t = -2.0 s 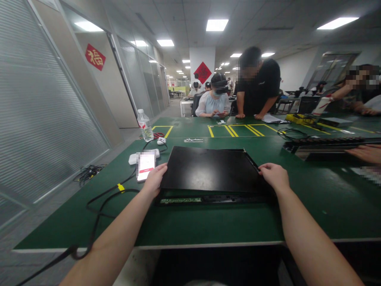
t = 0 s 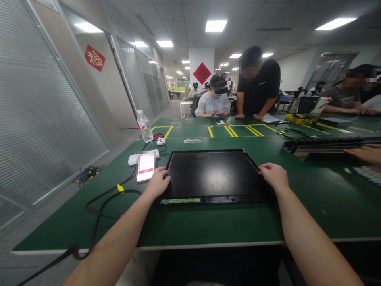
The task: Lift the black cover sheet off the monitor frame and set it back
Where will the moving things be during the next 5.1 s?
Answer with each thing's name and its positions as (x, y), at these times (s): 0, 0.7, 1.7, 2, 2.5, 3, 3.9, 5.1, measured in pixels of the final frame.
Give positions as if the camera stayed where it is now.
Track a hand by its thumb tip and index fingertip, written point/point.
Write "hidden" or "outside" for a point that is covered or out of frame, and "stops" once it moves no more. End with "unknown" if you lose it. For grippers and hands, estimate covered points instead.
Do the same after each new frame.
left hand: (169, 177)/(171, 175) (169, 177)/(170, 175) (170, 178)/(173, 172) (170, 178)/(173, 172) (162, 178)/(166, 171) (163, 179)/(165, 179) (164, 171)/(162, 166) (167, 163)/(168, 164)

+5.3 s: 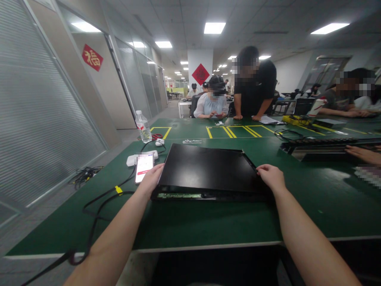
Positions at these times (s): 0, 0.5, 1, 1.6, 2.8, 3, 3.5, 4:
left hand: (164, 166)/(167, 166) (163, 175)/(166, 171) (164, 175)/(166, 172) (164, 175)/(166, 173) (164, 177)/(166, 175) (165, 177)/(166, 174) (166, 168)/(165, 170) (172, 172)/(166, 167)

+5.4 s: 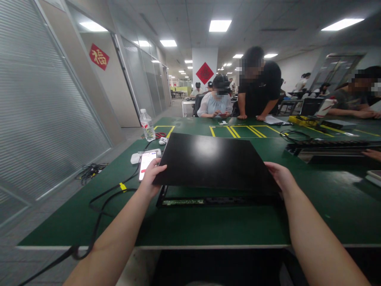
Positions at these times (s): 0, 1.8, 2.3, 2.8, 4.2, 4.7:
black cover sheet: (214, 160) (286, 154) (284, 154) (280, 154) (273, 156) (277, 154)
left hand: (169, 166)/(163, 162) (183, 184)/(182, 178) stops
right hand: (264, 165)/(262, 164) (294, 166)/(305, 167) (288, 166)/(300, 166) (285, 164)/(290, 163) (282, 167)/(284, 163) (282, 165)/(286, 162)

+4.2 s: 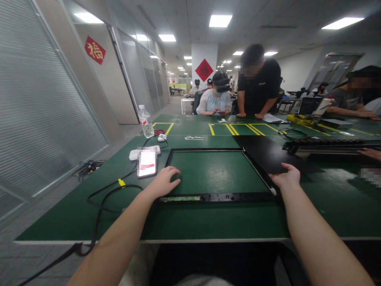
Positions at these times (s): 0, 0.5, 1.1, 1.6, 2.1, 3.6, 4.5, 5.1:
black cover sheet: (271, 153) (275, 152) (260, 148) (243, 152) (235, 154) (211, 157) (210, 161) (211, 161)
left hand: (179, 180)/(181, 176) (180, 180)/(181, 176) (180, 177)/(181, 171) (169, 160)/(167, 158) (159, 156)/(167, 155) (162, 159)/(164, 152) (164, 161)/(166, 153) (166, 162)/(168, 155)
right hand: (280, 164)/(281, 161) (280, 163)/(284, 160) (279, 159)/(285, 158) (283, 160)/(283, 153) (284, 161)/(278, 150) (261, 164)/(255, 160) (263, 163)/(259, 162) (265, 162)/(260, 163)

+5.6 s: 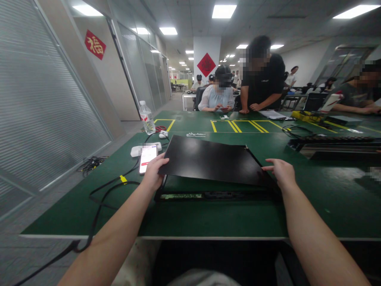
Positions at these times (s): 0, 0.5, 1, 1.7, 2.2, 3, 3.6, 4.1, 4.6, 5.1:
left hand: (170, 160)/(171, 153) (171, 160)/(172, 154) (168, 162)/(172, 156) (171, 162)/(174, 155) (173, 163)/(170, 159) (174, 166)/(173, 159) stops
right hand: (270, 161)/(265, 161) (269, 161)/(265, 162) (270, 163)/(264, 163) (269, 163)/(263, 162) (268, 163)/(263, 163) (267, 165)/(263, 162) (266, 165)/(262, 164) (265, 165)/(260, 164) stops

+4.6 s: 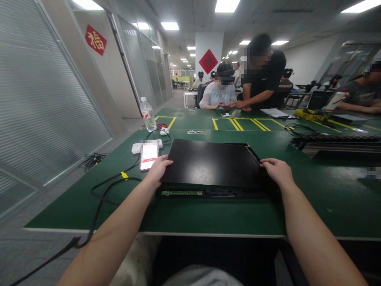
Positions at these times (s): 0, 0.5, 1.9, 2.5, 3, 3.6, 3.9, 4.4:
left hand: (174, 163)/(173, 156) (174, 164)/(173, 157) (175, 167)/(173, 168) (173, 169)/(172, 166) (174, 169)/(172, 166) (173, 168)/(172, 160) (168, 168)/(170, 160) (165, 170)/(170, 161)

